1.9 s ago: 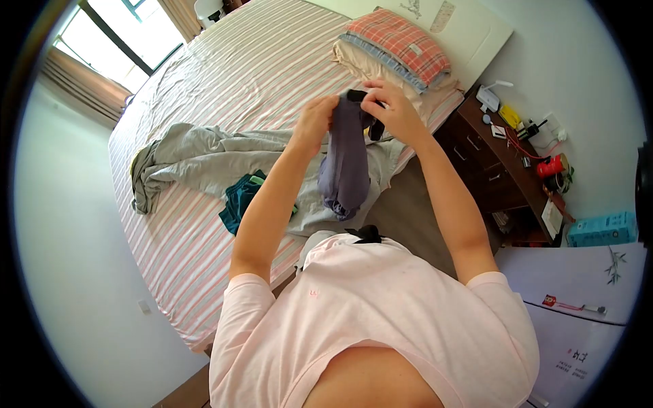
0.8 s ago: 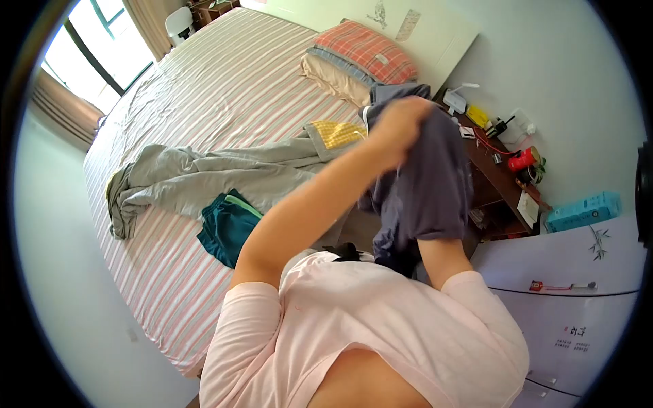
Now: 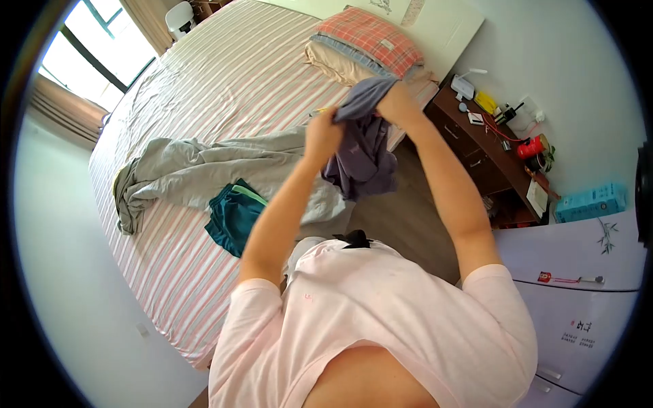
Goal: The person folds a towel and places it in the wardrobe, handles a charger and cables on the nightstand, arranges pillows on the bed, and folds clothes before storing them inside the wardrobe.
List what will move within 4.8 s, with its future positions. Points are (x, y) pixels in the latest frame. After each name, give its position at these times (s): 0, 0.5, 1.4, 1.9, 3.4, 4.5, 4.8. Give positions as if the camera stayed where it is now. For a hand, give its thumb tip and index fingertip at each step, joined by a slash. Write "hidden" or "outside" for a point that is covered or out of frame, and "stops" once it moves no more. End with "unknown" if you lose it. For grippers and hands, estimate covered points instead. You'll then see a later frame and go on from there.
purple patterned shirt: (362, 143) (346, 125) (330, 129) (308, 123) (310, 141) (314, 136) (349, 110)
left hand: (347, 123)/(341, 109) (321, 84)/(317, 82) (292, 70)/(336, 79) (250, 76)/(287, 78) (284, 74)/(311, 77) (316, 76)/(326, 81) (310, 143)/(293, 141)
right hand: (367, 96)/(371, 92) (375, 44)/(367, 52) (352, 92)/(330, 93) (389, 38)/(375, 37) (329, 91)/(314, 97) (332, 79)/(328, 70) (357, 15)/(351, 18)

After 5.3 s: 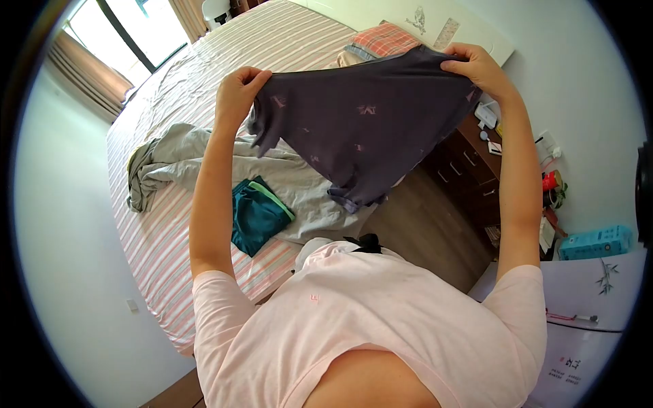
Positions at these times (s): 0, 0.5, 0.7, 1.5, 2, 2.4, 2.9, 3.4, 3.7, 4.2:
purple patterned shirt: (362, 122) (365, 124) (367, 128) (359, 142) (357, 104) (319, 62) (317, 108) (305, 126) (272, 102) (233, 110)
left hand: (271, 77)/(263, 76) (257, 73)/(257, 73) (256, 77)/(264, 85) (363, 64)/(359, 56) (366, 16)/(349, 15) outside (249, 60)/(236, 46) outside/(255, 7) (216, 6)/(227, 24) (164, 107)/(161, 85)
right hand: (441, 65)/(442, 66) (450, 67)/(446, 66) (455, 60)/(450, 61) (353, 75)/(345, 73) (372, 51)/(373, 40) (405, 58)/(399, 52) (422, 132)/(413, 124) (371, 107)/(348, 116) (354, 93)/(344, 99) (321, 125)/(316, 113)

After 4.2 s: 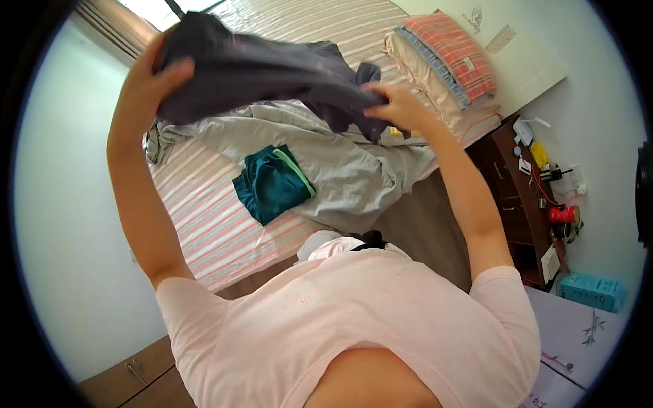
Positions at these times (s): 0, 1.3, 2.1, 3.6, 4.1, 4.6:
purple patterned shirt: (276, 80) (336, 190) (262, 176) (263, 185) (240, 156) (493, 181)
teal shorts with green trim: (272, 184) (272, 184) hidden (261, 210) (270, 166) (452, 213)
left hand: (193, 69)/(192, 42) (316, 222)/(317, 225) (246, 212)/(248, 213) (266, 204)/(265, 206) (275, 171)/(258, 169) (455, 230)/(447, 197)
right hand: (369, 112)/(365, 96) (366, 209)/(367, 214) (295, 177)/(295, 181) (278, 198)/(271, 193) (287, 165)/(284, 167) (459, 227)/(453, 217)

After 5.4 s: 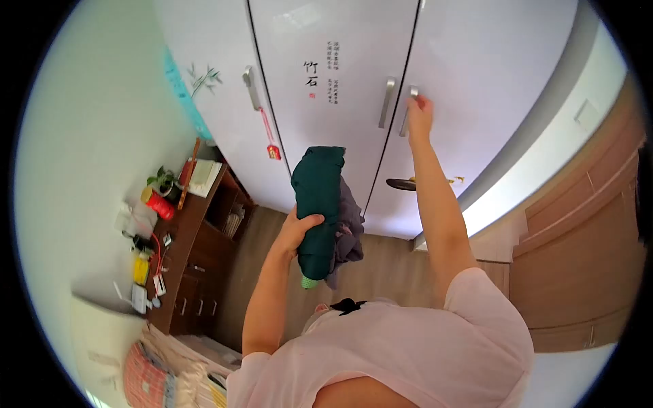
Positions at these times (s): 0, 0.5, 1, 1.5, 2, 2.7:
purple patterned shirt: (348, 226) (362, 227) (442, 136) (503, 51) (515, 1) hidden
teal shorts with green trim: (317, 209) (359, 180) (453, 168) (528, 77) outside hidden
pale lilac wardrobe door: (464, 102) (531, 160) (588, 151) (588, 151) (588, 151) (555, 166)
left hand: (321, 217)/(319, 201) (353, 193)/(364, 170) (424, 161)/(455, 139) (500, 36)/(517, 27) (455, 43)/(462, 38) (390, 112)/(395, 109)
right hand: (412, 100)/(419, 99) (505, 220)/(500, 211) (458, 186)/(501, 124) (519, 86)/(529, 81) outside (581, 227)/(582, 223)

